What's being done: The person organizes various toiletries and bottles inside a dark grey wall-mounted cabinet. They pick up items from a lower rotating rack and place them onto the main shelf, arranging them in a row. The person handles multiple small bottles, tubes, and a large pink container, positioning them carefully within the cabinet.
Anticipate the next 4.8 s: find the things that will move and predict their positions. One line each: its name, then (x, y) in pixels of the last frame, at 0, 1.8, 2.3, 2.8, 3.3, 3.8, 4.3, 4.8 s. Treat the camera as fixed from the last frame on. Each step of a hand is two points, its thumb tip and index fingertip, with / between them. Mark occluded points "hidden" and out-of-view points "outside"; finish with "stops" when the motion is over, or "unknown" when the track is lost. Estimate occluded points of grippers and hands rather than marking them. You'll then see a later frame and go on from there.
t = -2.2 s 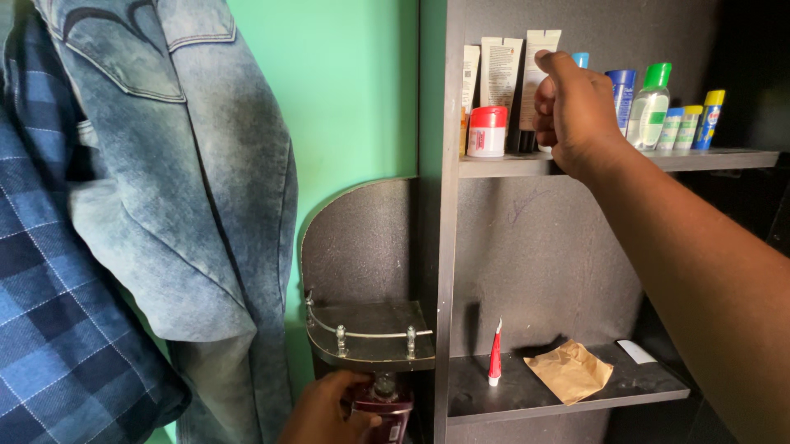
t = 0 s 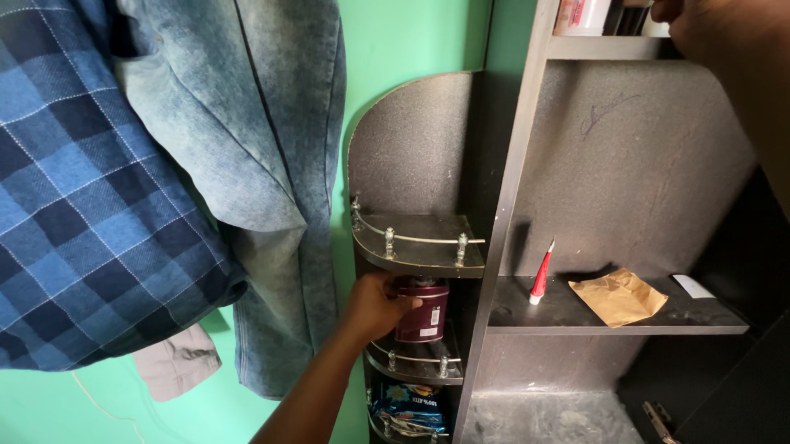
maroon talcum powder tin: (421, 310) (422, 316) (424, 316) (455, 328) (495, 236) (606, 59) outside outside
left hand: (418, 304)/(410, 275) (416, 321)/(403, 287) (416, 322)/(406, 286) (444, 340)/(438, 298) (485, 238)/(474, 190) (621, 26)/outside outside outside

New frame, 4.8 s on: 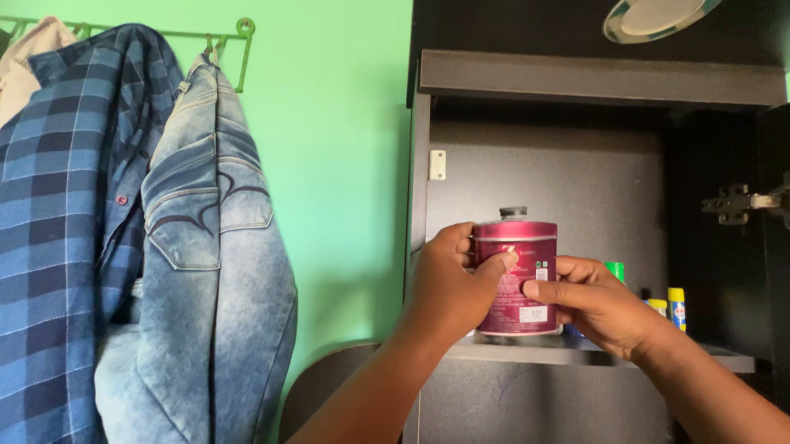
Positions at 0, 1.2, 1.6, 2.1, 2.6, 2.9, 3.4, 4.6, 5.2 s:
maroon talcum powder tin: (516, 276) (519, 291) stops
left hand: (505, 253)/(480, 225) (428, 270)/(397, 259) (427, 274)/(399, 261) (424, 280)/(401, 268) (425, 281)/(400, 267) (429, 282)/(407, 268) (431, 280)/(413, 268) (426, 285)/(401, 268) (421, 286)/(403, 269)
right hand: (529, 283)/(516, 279) (530, 300)/(534, 301) (526, 300)/(535, 301) (533, 297)/(541, 302) (548, 276)/(550, 306) (571, 265)/(557, 300) (574, 266)/(561, 297) (565, 266)/(560, 302) (566, 268)/(558, 305)

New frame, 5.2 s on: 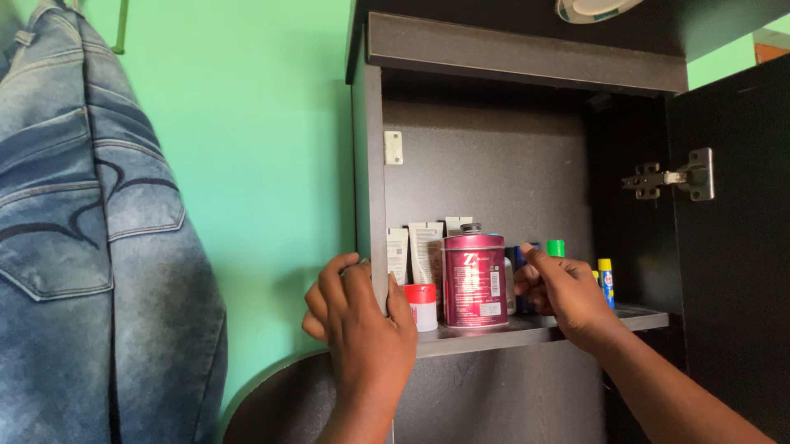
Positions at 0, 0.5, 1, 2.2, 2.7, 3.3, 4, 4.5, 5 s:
red toothpaste tube: hidden hidden hidden outside outside outside outside (526, 442) (583, 299)
left hand: (394, 285)/(371, 267) (395, 290)/(368, 269) (403, 284)/(376, 264) (441, 332)/(404, 309) outside outside unknown
right hand: (528, 248)/(521, 285) (530, 246)/(524, 282) (531, 251)/(529, 285) (529, 254)/(527, 284) (525, 253)/(528, 290) (525, 252)/(526, 288) (531, 250)/(529, 288) (544, 249)/(543, 293) (547, 256)/(544, 295)

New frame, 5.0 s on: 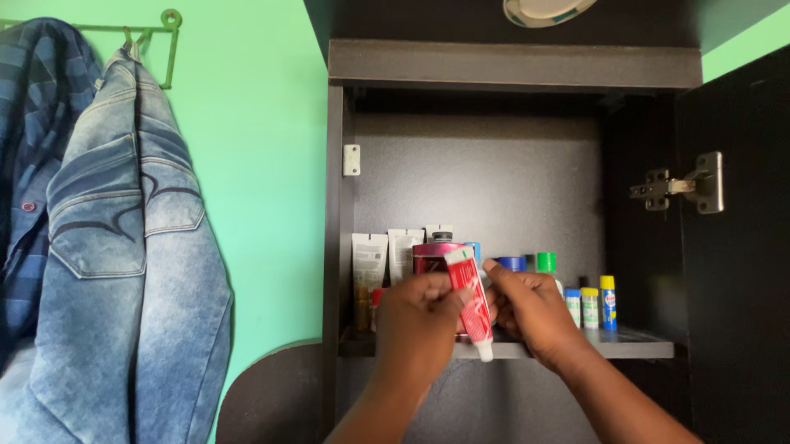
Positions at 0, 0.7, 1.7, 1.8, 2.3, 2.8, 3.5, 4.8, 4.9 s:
maroon talcum powder tin: (434, 261) (434, 261) (442, 288) stops
red toothpaste tube: (470, 301) (492, 265) (490, 281) stops
left hand: (466, 293)/(465, 288) (465, 260)/(448, 245) (461, 307)/(403, 246) (462, 309)/(401, 247) (462, 314)/(402, 250) (454, 304)/(402, 251) (448, 303)/(399, 251) stops
right hand: (491, 264)/(488, 302) (488, 280)/(485, 285) (487, 292)/(485, 284) (487, 292)/(485, 285) (486, 293)/(484, 287) (482, 291)/(484, 287) (487, 289)/(487, 286) stops

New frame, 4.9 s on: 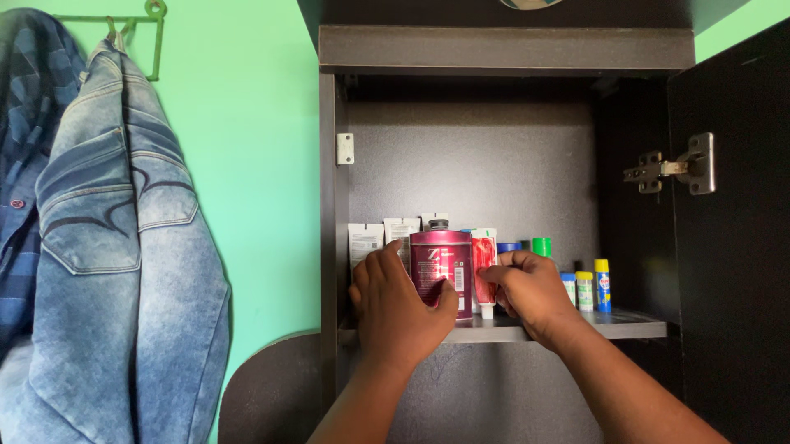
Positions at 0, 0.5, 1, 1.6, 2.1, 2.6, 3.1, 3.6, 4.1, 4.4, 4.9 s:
left hand: (445, 287)/(395, 242) (445, 286)/(394, 241) (444, 286)/(392, 241) (418, 334)/(375, 279) outside/(306, 441) outside outside outside outside outside outside
right hand: (484, 270)/(487, 273) (490, 260)/(489, 272) (497, 253)/(496, 263) (504, 244)/(506, 272) (500, 245)/(500, 269) (500, 247)/(503, 276) (495, 252)/(492, 270) (499, 272)/(501, 288) (493, 291)/(501, 307) (472, 344)/(484, 362) outside

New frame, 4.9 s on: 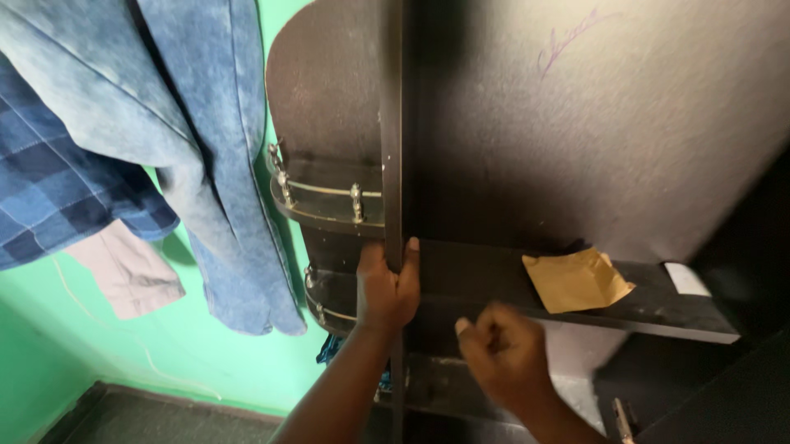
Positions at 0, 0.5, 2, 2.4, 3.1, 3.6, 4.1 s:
small bottle with pink cap: hidden outside outside outside (450, 437) (451, 432) (454, 428)
left hand: (413, 243)/(403, 250) (414, 238)/(405, 247) (418, 234)/(409, 235) (420, 238)/(409, 248) (422, 244)/(410, 260) (420, 239)/(407, 261) (422, 237)/(413, 249)
right hand: (460, 327)/(485, 348) (439, 404)/(460, 417) outside/(439, 419) (440, 443)/(446, 423) (444, 437)/(451, 436) stops

